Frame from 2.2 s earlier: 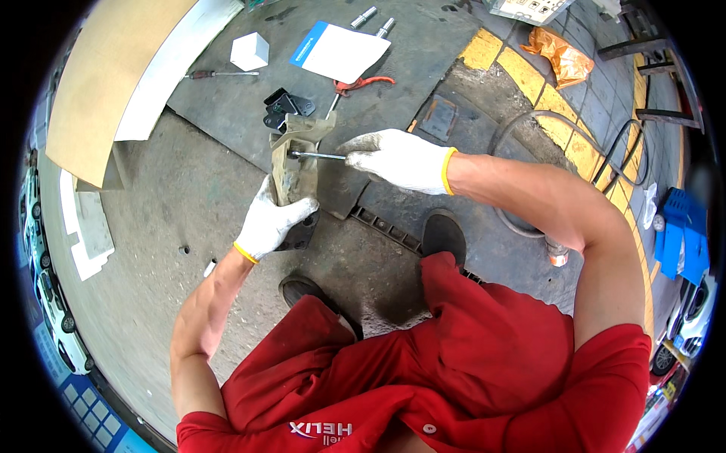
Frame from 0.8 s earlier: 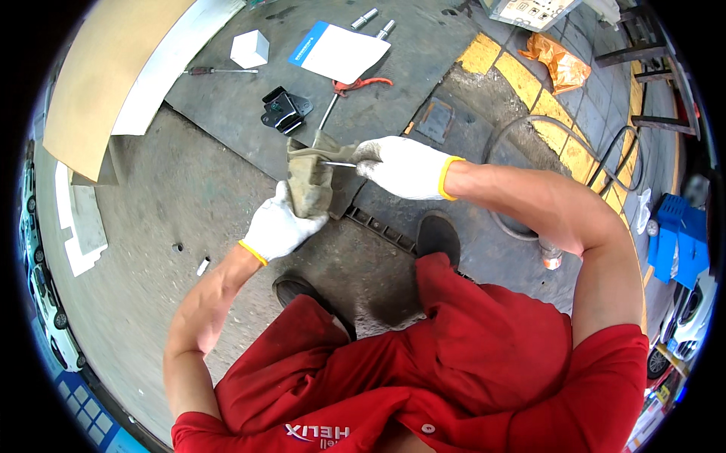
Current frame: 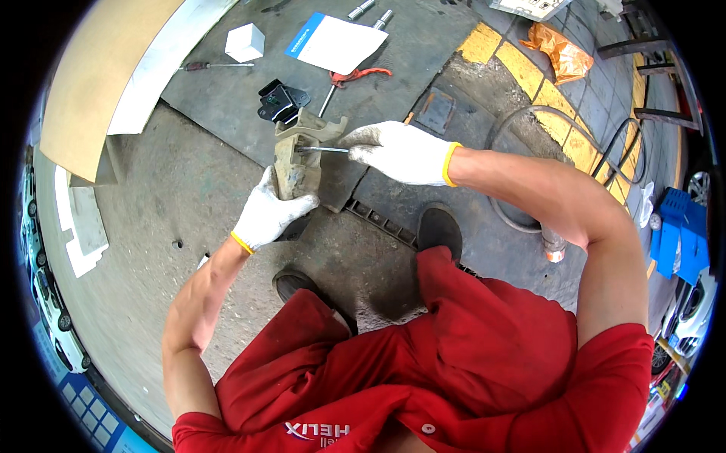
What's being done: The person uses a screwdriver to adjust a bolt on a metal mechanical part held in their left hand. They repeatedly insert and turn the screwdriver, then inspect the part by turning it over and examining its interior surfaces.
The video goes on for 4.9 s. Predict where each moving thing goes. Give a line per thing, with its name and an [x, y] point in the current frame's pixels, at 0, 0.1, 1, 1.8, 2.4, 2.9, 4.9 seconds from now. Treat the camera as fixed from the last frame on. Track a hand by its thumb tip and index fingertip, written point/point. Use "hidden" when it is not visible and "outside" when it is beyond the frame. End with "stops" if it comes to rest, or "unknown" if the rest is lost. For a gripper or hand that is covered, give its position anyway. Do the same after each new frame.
dirty metal engine mount bracket: [297, 170] [295, 169] [304, 166] [296, 164] [310, 172] [296, 167] [288, 159]
silver combination wrench: [344, 151] [343, 149] [352, 149] [343, 144] [357, 150] [345, 146] [335, 137]
left hand: [314, 196]/[296, 168] [312, 195]/[296, 167] [318, 199]/[275, 164] [315, 190]/[288, 167] [324, 202]/[289, 177] [313, 194]/[287, 170] [305, 182]/[292, 156]
right hand: [354, 155]/[345, 145] [354, 153]/[346, 145] [356, 155]/[349, 148] [351, 148]/[340, 140] [359, 153]/[351, 148] [354, 148]/[346, 141] [349, 142]/[338, 131]

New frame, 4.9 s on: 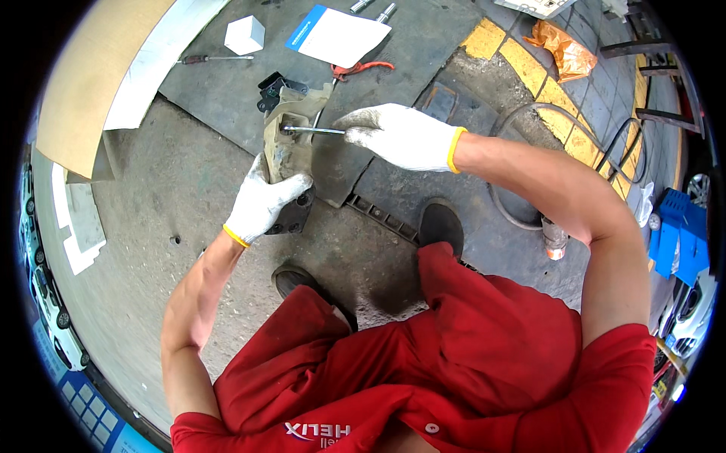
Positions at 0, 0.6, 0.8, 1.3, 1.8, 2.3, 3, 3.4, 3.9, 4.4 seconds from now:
dirty metal engine mount bracket: [288, 153] [289, 151] [304, 164] [290, 165] [290, 162] [293, 160] [297, 159] [297, 156] [305, 163] [293, 164]
silver combination wrench: [337, 131] [338, 129] [352, 142] [339, 142] [339, 140] [340, 141] [346, 137] [345, 135] [354, 137] [345, 144]
left hand: [306, 177]/[293, 151] [308, 176]/[292, 152] [317, 198]/[286, 167] [310, 188]/[292, 162] [308, 189]/[293, 160] [312, 189]/[291, 161] [316, 185]/[287, 160] [314, 180]/[299, 153] [321, 192]/[291, 165] [312, 192]/[287, 166]
right hand: [352, 136]/[340, 125] [347, 133]/[339, 124] [350, 146]/[345, 137] [350, 145]/[342, 136] [349, 144]/[343, 135] [350, 146]/[341, 137] [354, 142]/[349, 133] [356, 139]/[348, 130] [361, 142]/[360, 136] [351, 151]/[350, 143]

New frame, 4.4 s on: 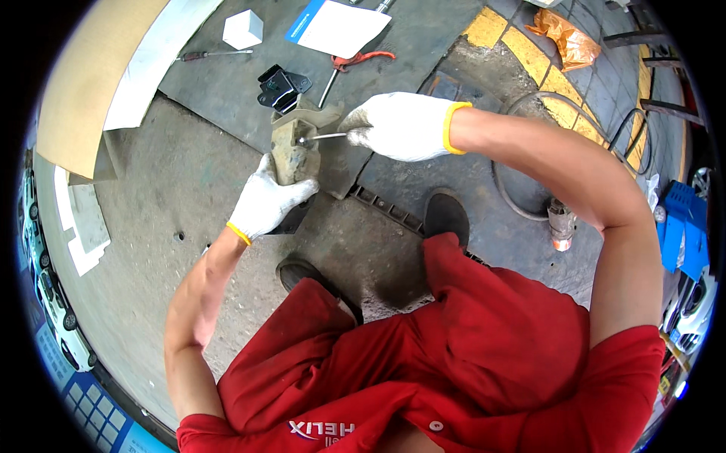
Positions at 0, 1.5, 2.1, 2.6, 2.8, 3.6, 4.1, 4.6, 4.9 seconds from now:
dirty metal engine mount bracket: [295, 156] [303, 161] [291, 151] [298, 161] [295, 158] [304, 168] [289, 157] [302, 164] [301, 165]
left hand: [315, 184]/[289, 159] [322, 193]/[285, 168] [312, 177]/[294, 146] [318, 190]/[287, 166] [313, 185]/[293, 155] [322, 197]/[283, 174] [308, 183]/[292, 156] [319, 194]/[279, 168] [317, 193]/[281, 168]
right hand: [352, 141]/[352, 133] [362, 150]/[359, 144] [352, 134]/[347, 124] [359, 152]/[360, 146] [347, 141]/[347, 130] [359, 146]/[366, 142] [349, 134]/[345, 126] [364, 139]/[367, 134] [357, 142]/[364, 135]

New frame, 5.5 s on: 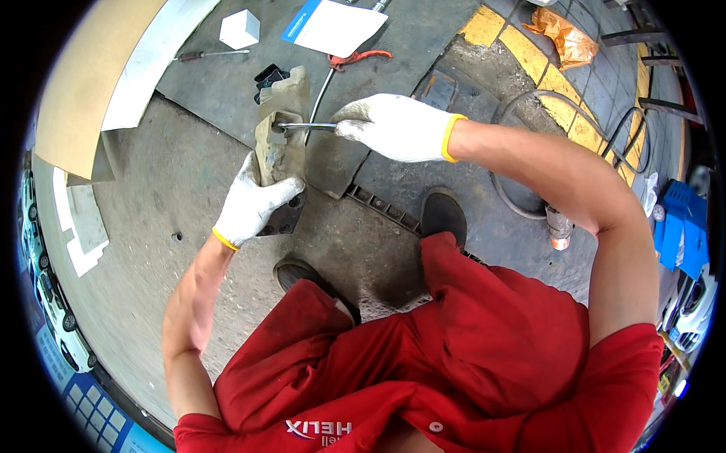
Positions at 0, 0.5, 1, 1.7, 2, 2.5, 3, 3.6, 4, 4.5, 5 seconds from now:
dirty metal engine mount bracket: [281, 152] [291, 154] [296, 168] [285, 158] [292, 165] [296, 165] [284, 157] [285, 156] [292, 156] [304, 157] [292, 153]
silver combination wrench: [331, 126] [339, 130] [351, 154] [333, 138] [342, 139] [340, 145] [323, 84] [313, 71] [328, 74] [338, 52] [329, 32]
left hand: [298, 182]/[283, 152] [310, 188]/[286, 159] [311, 203]/[279, 176] [303, 189]/[289, 161] [309, 199]/[286, 169] [314, 201]/[279, 170] [305, 195]/[271, 169] [301, 189]/[263, 158] [297, 193]/[266, 161] [309, 207]/[276, 165] [315, 208]/[274, 160]
right hand: [342, 128]/[339, 123] [351, 139]/[347, 130] [361, 159]/[368, 151] [346, 143]/[347, 138] [346, 144]/[350, 139] [349, 150]/[359, 142] [341, 98]/[358, 91] [304, 96]/[328, 100] [333, 109]/[339, 100] [355, 94]/[349, 68] [331, 67]/[337, 50]

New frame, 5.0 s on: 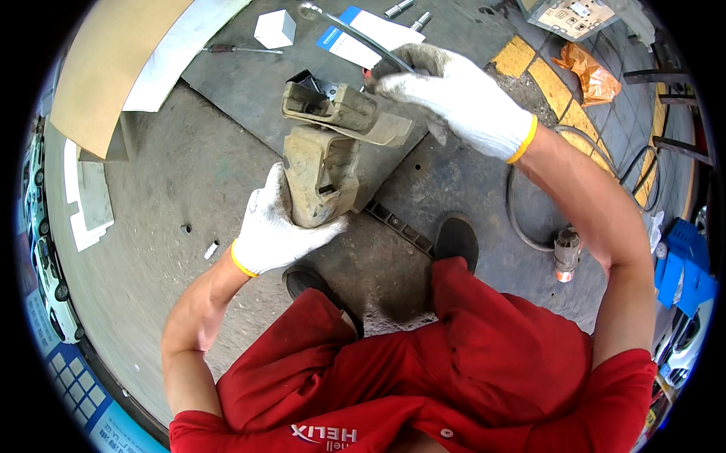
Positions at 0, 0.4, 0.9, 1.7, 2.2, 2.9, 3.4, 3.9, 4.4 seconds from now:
dirty metal engine mount bracket: [324, 165] [332, 170] [350, 176] [367, 182] [390, 197] [354, 198] [345, 200] [358, 188] [361, 195]
silver combination wrench: [380, 51] [339, 61] [363, 109] [403, 130] [449, 207] [411, 196] [408, 188] [403, 166] [398, 175]
left hand: [342, 223]/[304, 170] [344, 237]/[317, 170] [361, 210]/[348, 175] [378, 215]/[339, 180] [358, 200]/[391, 158] [327, 177]/[338, 151] [317, 178]/[333, 155] [325, 172]/[325, 152] [323, 180]/[321, 157]
right hand: [382, 90]/[382, 69] [362, 103]/[355, 82] [374, 132]/[375, 123] [416, 147]/[411, 131] [463, 214]/[458, 214] [422, 200]/[418, 200] [419, 195]/[416, 194] [399, 212]/[400, 181] [395, 231]/[400, 204]

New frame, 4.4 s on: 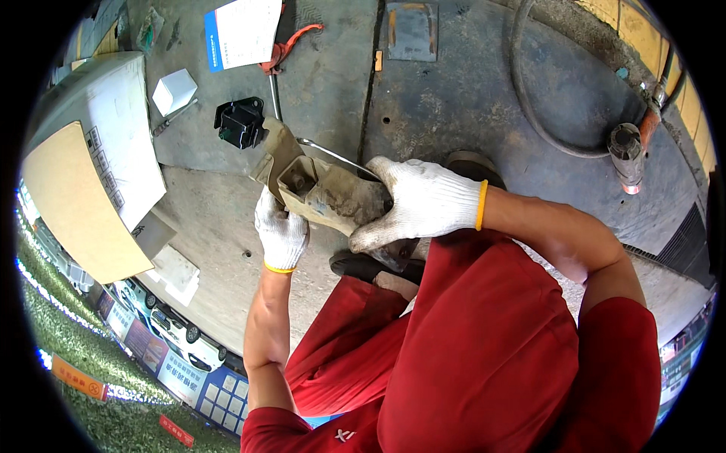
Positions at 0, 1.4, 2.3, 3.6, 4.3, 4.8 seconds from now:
dirty metal engine mount bracket: [332, 197] [329, 178] [334, 166] [332, 143] [330, 155] [327, 161]
silver combination wrench: [352, 163] [376, 156] [354, 123] [338, 125] [362, 124] [365, 127]
left hand: [298, 194]/[285, 172] [289, 178]/[286, 156] [308, 177]/[293, 136] [343, 144]/[299, 123] [343, 152]/[299, 133] [334, 162]/[294, 137]
right hand: [359, 247]/[381, 181] [390, 154]/[397, 154] [358, 115]/[370, 110] [341, 129]/[350, 118] [340, 130]/[342, 130] [371, 108]/[360, 119]

